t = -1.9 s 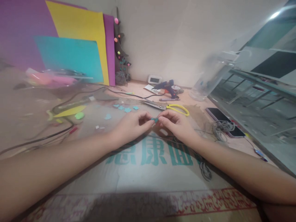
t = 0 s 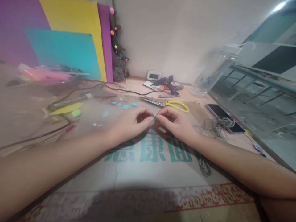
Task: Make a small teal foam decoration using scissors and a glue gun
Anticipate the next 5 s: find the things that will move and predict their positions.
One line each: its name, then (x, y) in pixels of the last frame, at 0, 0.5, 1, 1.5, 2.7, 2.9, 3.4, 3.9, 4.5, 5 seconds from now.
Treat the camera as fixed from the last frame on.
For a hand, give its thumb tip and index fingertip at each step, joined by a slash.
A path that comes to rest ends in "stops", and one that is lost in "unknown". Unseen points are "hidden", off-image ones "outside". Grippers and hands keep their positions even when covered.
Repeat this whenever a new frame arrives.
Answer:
small teal foam decoration: (154, 120) (153, 119) (154, 119) (155, 117) (155, 119) (154, 117) (154, 117) (154, 116) (154, 116) (155, 114)
right hand: (156, 116)/(158, 120) (156, 116)/(158, 120) (156, 117)/(157, 119) (157, 113)/(159, 116) (160, 111)/(158, 114) (164, 104)/(164, 110) (163, 108)/(163, 109) (164, 112)/(166, 109) (162, 110)/(162, 110) (156, 115)/(156, 118)

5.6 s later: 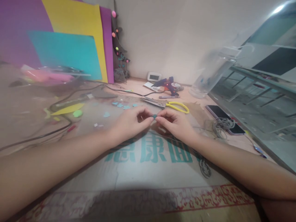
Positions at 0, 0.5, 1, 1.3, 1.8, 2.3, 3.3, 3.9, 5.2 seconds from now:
right hand: (156, 118)/(157, 120) (155, 118)/(157, 120) (156, 118)/(157, 120) (158, 115)/(159, 118) (158, 116)/(158, 119) (156, 117)/(158, 120) (158, 113)/(159, 117) (158, 114)/(158, 110) (156, 116)/(155, 113)

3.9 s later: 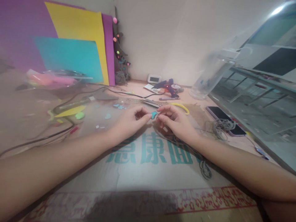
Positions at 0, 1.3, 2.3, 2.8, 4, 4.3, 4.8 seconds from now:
right hand: (158, 116)/(158, 112) (156, 118)/(155, 115) (156, 118)/(156, 118) (155, 118)/(157, 120) (157, 116)/(157, 119) (156, 117)/(158, 121) (171, 101)/(171, 101)

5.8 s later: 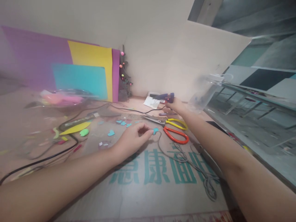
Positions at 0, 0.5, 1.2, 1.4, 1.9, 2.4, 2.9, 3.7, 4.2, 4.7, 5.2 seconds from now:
small teal foam decoration: (155, 131) (155, 128) (153, 127) (152, 125) (149, 122) stops
dark blue glue gun: (164, 97) (184, 107) (180, 132) (187, 126) (177, 132) stops
left hand: (153, 131)/(151, 135) (151, 130)/(150, 132) (150, 127)/(149, 130) (149, 126)/(148, 129) (147, 123)/(144, 127) stops
right hand: (165, 104)/(165, 103) (174, 112)/(172, 115) (168, 138)/(162, 138) (172, 129)/(171, 131) (168, 134)/(171, 133) (166, 137)/(168, 134) (168, 136)/(170, 137) stops

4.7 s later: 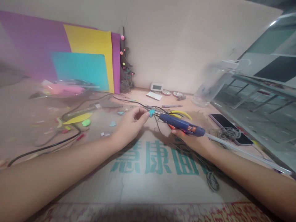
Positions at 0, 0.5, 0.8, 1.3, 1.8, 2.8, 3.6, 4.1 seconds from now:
right hand: (171, 128)/(174, 130) (171, 127)/(176, 129) (171, 127)/(175, 128) (172, 127)/(175, 127) (172, 126)/(174, 127) (171, 128)/(173, 128) (170, 129)/(172, 123) (170, 128)/(173, 127)

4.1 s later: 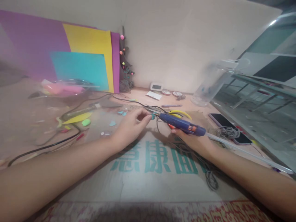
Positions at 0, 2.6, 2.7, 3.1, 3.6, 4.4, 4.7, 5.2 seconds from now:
small teal foam decoration: (153, 116) (153, 115) (153, 115) (152, 114) (153, 115) (157, 120) stops
dark blue glue gun: (181, 124) (164, 91) stops
left hand: (151, 116)/(150, 119) (151, 116)/(150, 120) (150, 115)/(149, 119) (150, 115)/(148, 118) (151, 115)/(149, 119) (153, 121)/(152, 125) stops
right hand: (170, 127)/(172, 127) (164, 93)/(165, 96) (165, 94)/(167, 97) (175, 97)/(177, 100) (161, 116)/(154, 112) (161, 117)/(160, 118) (162, 116)/(158, 118) (160, 120)/(156, 117)

